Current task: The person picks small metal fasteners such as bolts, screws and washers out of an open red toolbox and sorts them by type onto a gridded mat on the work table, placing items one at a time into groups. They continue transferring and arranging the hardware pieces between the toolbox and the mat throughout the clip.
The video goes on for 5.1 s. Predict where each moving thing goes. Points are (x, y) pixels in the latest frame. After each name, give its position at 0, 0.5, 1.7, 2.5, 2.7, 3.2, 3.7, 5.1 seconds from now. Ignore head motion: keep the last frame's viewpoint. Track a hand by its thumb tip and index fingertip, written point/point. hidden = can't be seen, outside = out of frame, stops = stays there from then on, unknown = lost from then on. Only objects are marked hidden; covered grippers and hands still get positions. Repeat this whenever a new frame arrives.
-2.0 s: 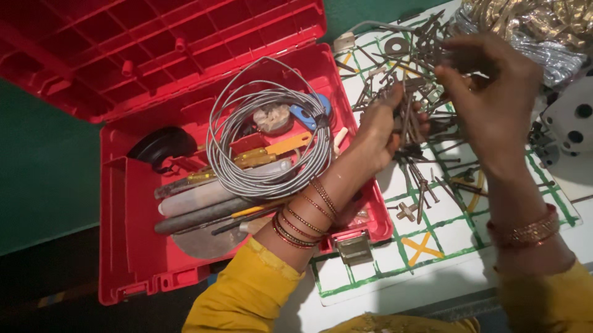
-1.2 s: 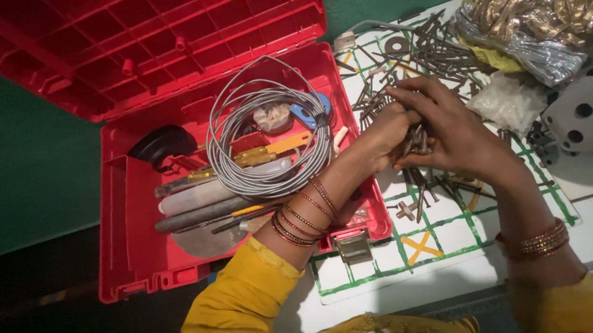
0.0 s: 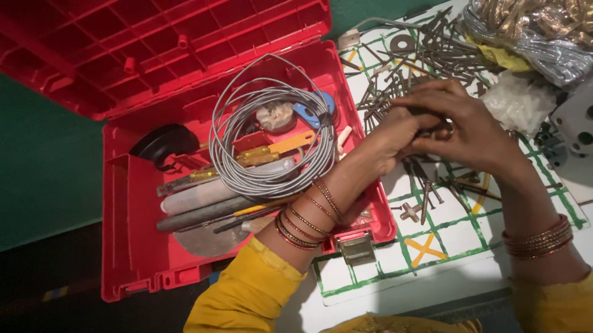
first bunch of nails and screws: (426, 132) (424, 134) (424, 114) (410, 112) (412, 117) (409, 94) (319, 89) (88, 231)
left hand: (433, 120)/(442, 112) (432, 115)/(441, 118) (444, 123)/(444, 116) (407, 92)/(418, 97) (415, 96)/(431, 100) (423, 95)/(426, 99) (334, 95)/(335, 83) (100, 231)/(88, 229)
right hand: (405, 156)/(394, 101) (404, 164)/(398, 84) (435, 107)/(431, 77) (433, 123)/(424, 108) (425, 115)/(420, 101) (424, 102)/(421, 66) (330, 94)/(326, 61) (110, 230)/(113, 212)

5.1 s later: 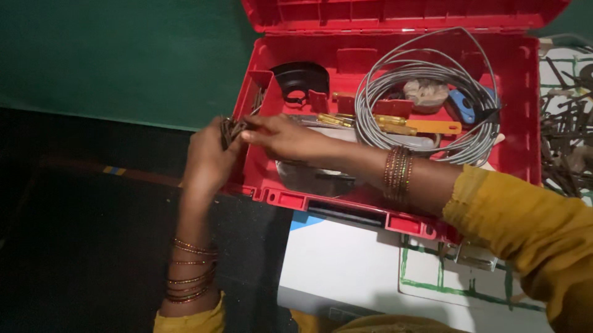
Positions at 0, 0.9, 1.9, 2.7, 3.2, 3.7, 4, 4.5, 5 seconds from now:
second bunch of nails and screws: hidden hidden (586, 165) outside outside (592, 158) (592, 149) (586, 137) outside
left hand: (245, 135)/(234, 128) (260, 123)/(259, 104) outside outside outside outside outside outside outside
right hand: (250, 138)/(248, 124) (299, 134)/(283, 100) (548, 214)/outside outside outside outside (570, 204)/outside outside outside

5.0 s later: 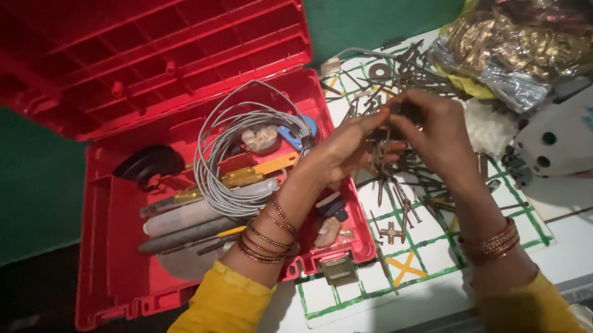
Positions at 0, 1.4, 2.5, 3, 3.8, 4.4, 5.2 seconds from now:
second bunch of nails and screws: (380, 143) (383, 128) (384, 130) (386, 149) (365, 119) (369, 126) (373, 125)
left hand: (380, 115)/(392, 129) (388, 130)/(394, 106) (375, 114)/(389, 115) (389, 117)/(400, 128) (366, 111)/(368, 95) (375, 122)/(379, 100) (375, 115)/(384, 107)
right hand: (390, 117)/(389, 105) (396, 161)/(387, 147) (388, 130)/(393, 101) (388, 121)/(391, 107) (381, 133)/(383, 108) (400, 128)/(397, 120) (362, 155)/(375, 99)

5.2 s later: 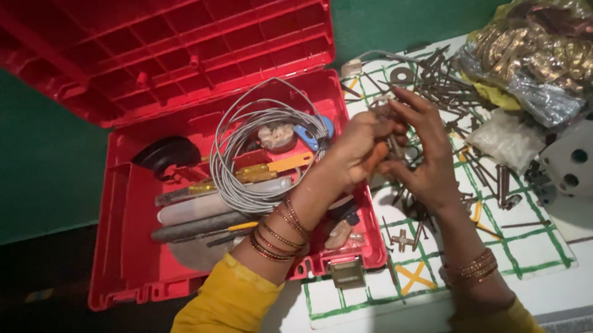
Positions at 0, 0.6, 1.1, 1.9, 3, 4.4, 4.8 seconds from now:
second bunch of nails and screws: (391, 130) (400, 146) (397, 150) (392, 132) (384, 124) (105, 213) hidden
left hand: (393, 120)/(403, 112) (404, 138)/(411, 136) (396, 138)/(404, 131) (398, 128)/(403, 129) (382, 122)/(390, 114) (115, 217)/(114, 210) (117, 214)/(120, 200)
right hand: (379, 159)/(395, 104) (373, 174)/(383, 118) (375, 180)/(380, 117) (370, 176)/(387, 102) (383, 147)/(397, 114) (123, 237)/(94, 204) (129, 237)/(87, 209)

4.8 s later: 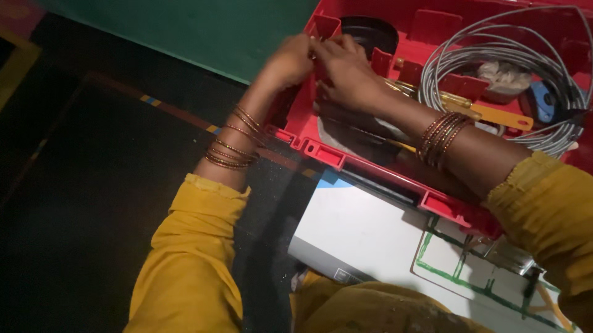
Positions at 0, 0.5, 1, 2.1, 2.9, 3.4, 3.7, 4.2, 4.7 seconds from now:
left hand: (309, 61)/(317, 49) (308, 64)/(316, 52) (336, 46)/(345, 23) outside outside outside outside outside outside
right hand: (320, 86)/(313, 36) (318, 104)/(314, 45) (359, 83)/(348, 44) outside outside outside outside outside outside

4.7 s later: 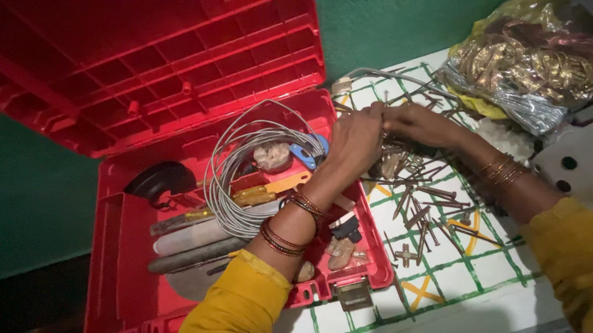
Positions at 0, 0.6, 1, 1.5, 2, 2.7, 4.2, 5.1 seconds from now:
small white plastic connector: (341, 86) hidden hidden hidden hidden hidden (279, 181) (286, 172)
left hand: (374, 130)/(376, 106) (371, 119)/(360, 72) (372, 125)/(361, 78) (371, 126)/(358, 78) (352, 94)/(309, 72) (347, 127)/(344, 103) (265, 187)/(264, 174) (388, 135)/(390, 113)
right hand: (382, 125)/(368, 119) (337, 113)/(329, 93) (341, 116)/(334, 108) (357, 137)/(350, 126) (376, 186)/(367, 180) (396, 200)/(384, 189) (283, 180)/(279, 175) (375, 116)/(370, 111)

